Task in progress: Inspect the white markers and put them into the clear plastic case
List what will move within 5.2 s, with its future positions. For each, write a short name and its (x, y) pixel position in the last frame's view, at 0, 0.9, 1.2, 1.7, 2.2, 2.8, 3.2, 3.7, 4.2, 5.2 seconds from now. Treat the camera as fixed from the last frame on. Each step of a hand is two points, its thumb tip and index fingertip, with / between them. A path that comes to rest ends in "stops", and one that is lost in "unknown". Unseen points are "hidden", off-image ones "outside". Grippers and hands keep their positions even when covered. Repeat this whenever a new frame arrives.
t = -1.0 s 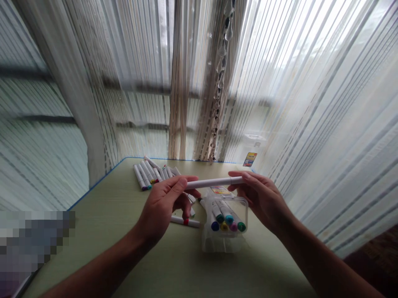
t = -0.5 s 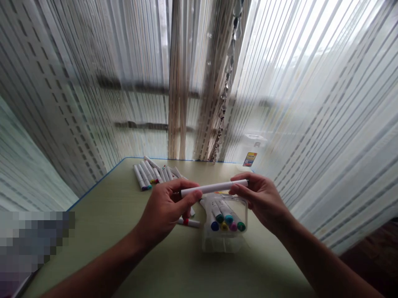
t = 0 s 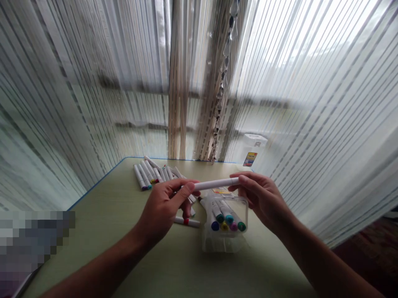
left hand: (198, 185)/(201, 184) (199, 187)/(199, 184) (193, 182)/(198, 179) (196, 184)/(198, 181) (198, 187)/(197, 186) (192, 181)/(196, 181) (201, 193)/(196, 190) (196, 183)/(197, 182) (194, 181)/(198, 180) (201, 189)/(201, 190)
right hand: (238, 177)/(231, 178) (234, 182)/(229, 180) (239, 176)/(230, 176) (239, 176)/(231, 174) (235, 180)/(229, 177) (240, 175)/(229, 175) (231, 186)/(229, 182) (239, 176)/(230, 176) (242, 174)/(232, 176) (236, 181)/(230, 178)

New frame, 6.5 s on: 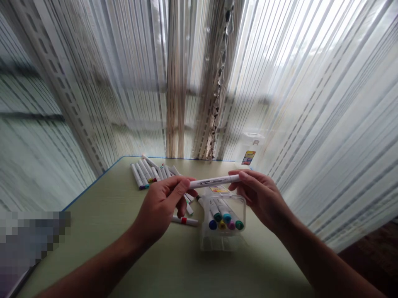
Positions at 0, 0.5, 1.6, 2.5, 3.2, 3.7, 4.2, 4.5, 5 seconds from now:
left hand: (192, 180)/(197, 184) (191, 181)/(196, 183) (198, 186)/(195, 181) (197, 188)/(195, 183) stops
right hand: (238, 173)/(230, 175) (240, 172)/(230, 174) (232, 180)/(226, 176) (231, 181)/(227, 179) (231, 181)/(227, 179) (231, 182)/(227, 181) stops

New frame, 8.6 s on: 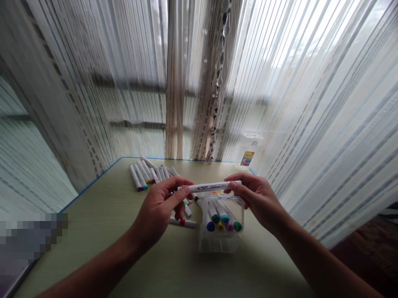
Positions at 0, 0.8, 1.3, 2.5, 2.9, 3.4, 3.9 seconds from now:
left hand: (192, 187)/(194, 188) (194, 187)/(194, 187) (193, 188)/(194, 188) (194, 185)/(193, 183) (198, 198)/(195, 190) (193, 195)/(193, 188) (194, 189)/(192, 187)
right hand: (228, 183)/(225, 184) (228, 183)/(225, 183) (228, 183)/(225, 184) (229, 183)/(225, 179) (228, 186)/(224, 181) (228, 185)/(225, 179) (230, 200)/(228, 189)

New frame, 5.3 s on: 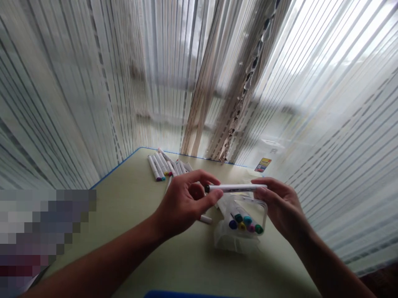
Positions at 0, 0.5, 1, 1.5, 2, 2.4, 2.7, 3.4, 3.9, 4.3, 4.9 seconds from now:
white marker with dark ends: (236, 188) (246, 190) (243, 186) (258, 209) (330, 241) (307, 240) (273, 225) (250, 213) stops
left hand: (223, 194)/(219, 188) (220, 191)/(213, 187) (216, 183)/(209, 181) (222, 188)/(215, 195) (214, 181)/(213, 191) (216, 186)/(214, 192) (216, 188)/(215, 195) (217, 189)/(215, 197) (216, 188)/(215, 195) stops
right hand: (257, 188)/(254, 184) (265, 201)/(263, 190) (268, 199)/(263, 190) (284, 226)/(280, 216) (367, 261)/(366, 251) (314, 260)/(315, 256) (270, 243)/(273, 236) (248, 227)/(245, 219) (252, 229)/(247, 213) (268, 162)/(262, 173) (259, 232)/(251, 220)

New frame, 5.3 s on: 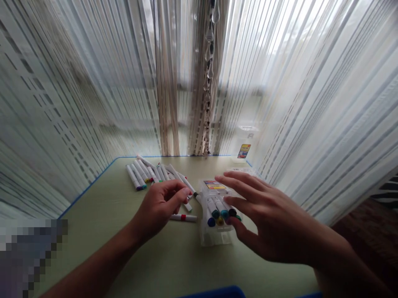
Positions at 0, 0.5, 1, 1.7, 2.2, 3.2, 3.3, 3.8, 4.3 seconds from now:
white marker with purple ends: (132, 177) (132, 177) (132, 177) (132, 177) (132, 177) (127, 175) (127, 174) (121, 171) (150, 154)
left hand: (191, 191)/(192, 198) (191, 191)/(191, 198) (191, 190)/(191, 199) (190, 191)/(188, 199) (177, 187)/(178, 193) (133, 181)/(128, 174) (133, 181)/(129, 174) (125, 181)/(120, 175) (148, 164)/(154, 162)
right hand: (231, 219)/(222, 206) (231, 218)/(220, 205) (232, 217)/(220, 204) (248, 174)/(240, 184) (232, 170)/(227, 180) (228, 173)/(224, 182) stops

